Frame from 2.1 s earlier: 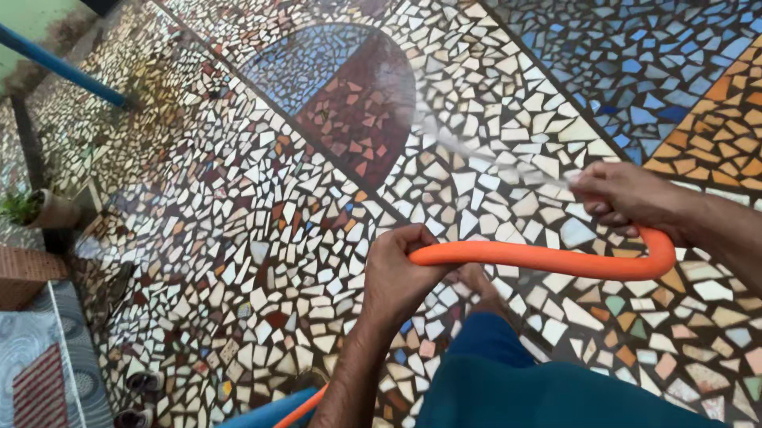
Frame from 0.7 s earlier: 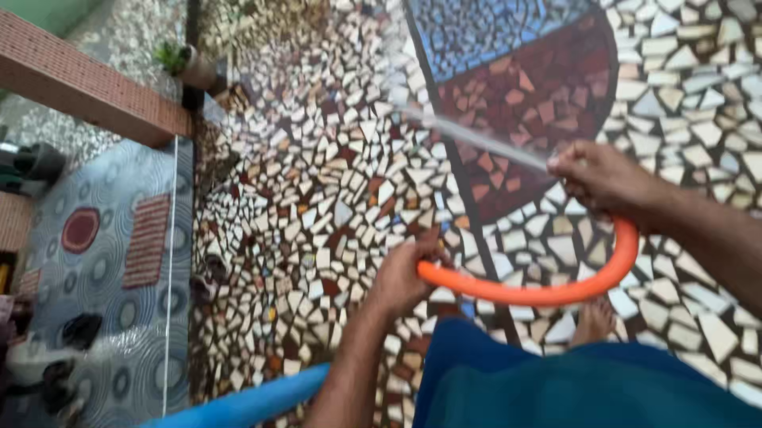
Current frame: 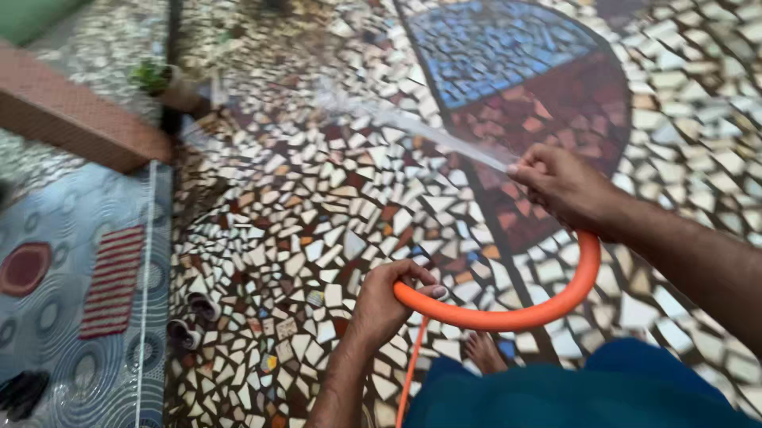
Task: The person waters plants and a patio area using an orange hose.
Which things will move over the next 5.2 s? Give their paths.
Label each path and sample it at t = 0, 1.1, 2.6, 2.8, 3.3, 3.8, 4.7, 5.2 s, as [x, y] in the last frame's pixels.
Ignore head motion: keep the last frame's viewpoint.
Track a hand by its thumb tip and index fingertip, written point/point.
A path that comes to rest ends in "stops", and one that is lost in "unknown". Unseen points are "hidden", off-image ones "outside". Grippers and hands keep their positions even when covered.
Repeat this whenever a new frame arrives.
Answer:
orange garden hose: [512, 321] outside outside outside outside outside outside hidden
left hand: [437, 300]/[428, 293] [460, 361]/[457, 347] outside outside outside unknown
right hand: [512, 178]/[523, 192] [617, 306]/[623, 318] outside outside outside outside outside outside

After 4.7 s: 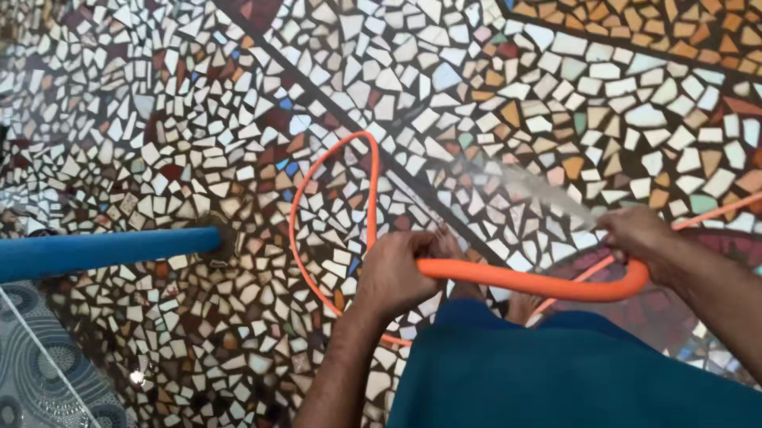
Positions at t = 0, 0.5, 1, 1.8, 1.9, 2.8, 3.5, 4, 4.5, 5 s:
orange garden hose: [542, 285] [545, 310] [467, 240] [419, 98] [434, 82] outside outside outside outside outside
left hand: [438, 266]/[434, 263] [447, 314]/[445, 303] [349, 232]/[346, 227] [313, 100]/[308, 97] [329, 70]/[323, 68] outside outside outside outside outside
right hand: [593, 228]/[597, 240] [588, 218]/[587, 233] [504, 111]/[510, 122] outside/[451, 10] outside outside outside outside outside outside

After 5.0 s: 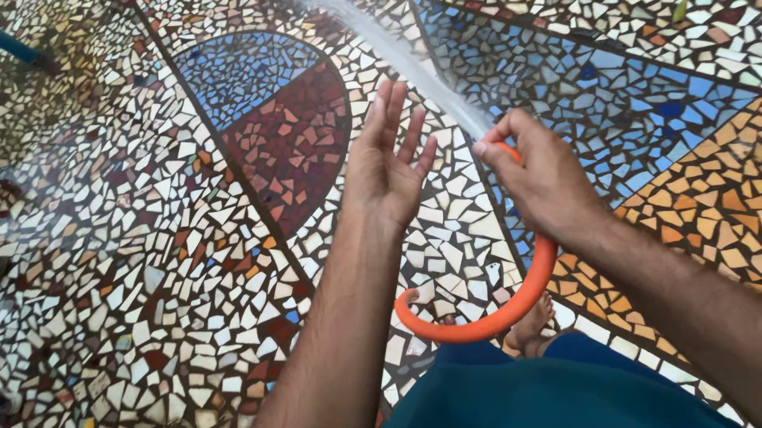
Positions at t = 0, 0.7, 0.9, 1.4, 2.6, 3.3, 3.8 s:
orange garden hose: [494, 325] [481, 354] [483, 365] [521, 382] [610, 366] outside outside
left hand: [376, 96]/[388, 81] [389, 126]/[395, 109] [406, 165]/[400, 129] [371, 176]/[352, 161] [499, 319]/[467, 336] outside outside
right hand: [483, 146]/[494, 150] [449, 175]/[461, 181] [445, 190]/[457, 195] [523, 216]/[535, 218] [649, 222]/[647, 242] outside outside

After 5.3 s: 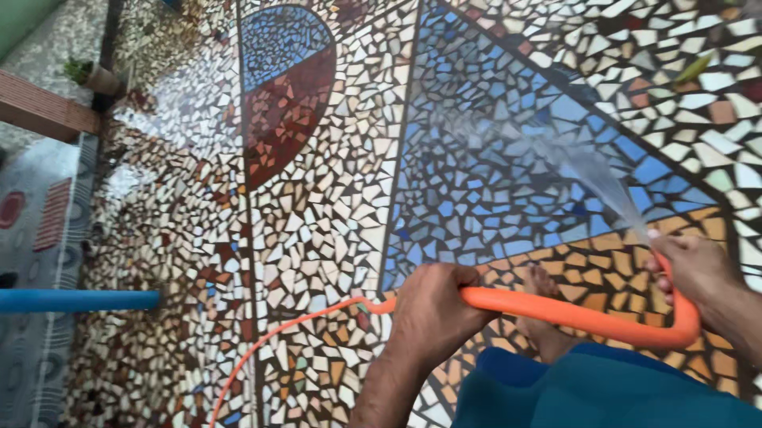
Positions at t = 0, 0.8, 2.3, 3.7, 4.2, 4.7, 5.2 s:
orange garden hose: [577, 317] outside outside outside outside outside outside
left hand: [494, 302]/[475, 301] outside outside outside outside outside unknown
right hand: [649, 233]/[649, 260] outside outside outside outside outside outside

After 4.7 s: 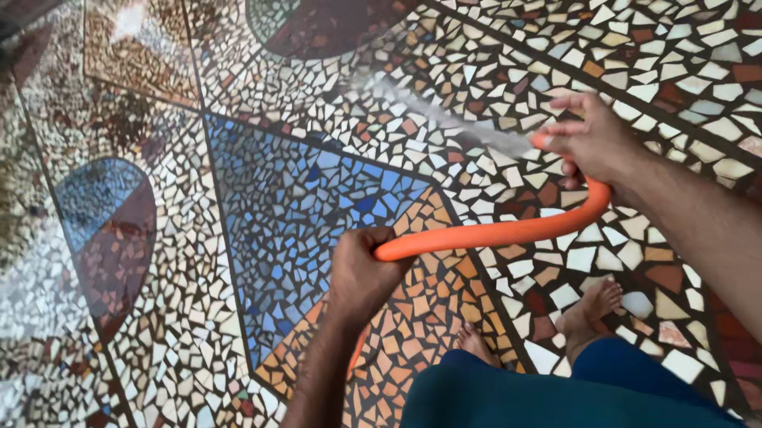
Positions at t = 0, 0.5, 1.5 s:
orange garden hose: [500, 233] [694, 170] outside
left hand: [413, 253]/[401, 269] [635, 166]/[605, 170] outside
right hand: [544, 143]/[559, 110] [731, 112]/[745, 91] outside

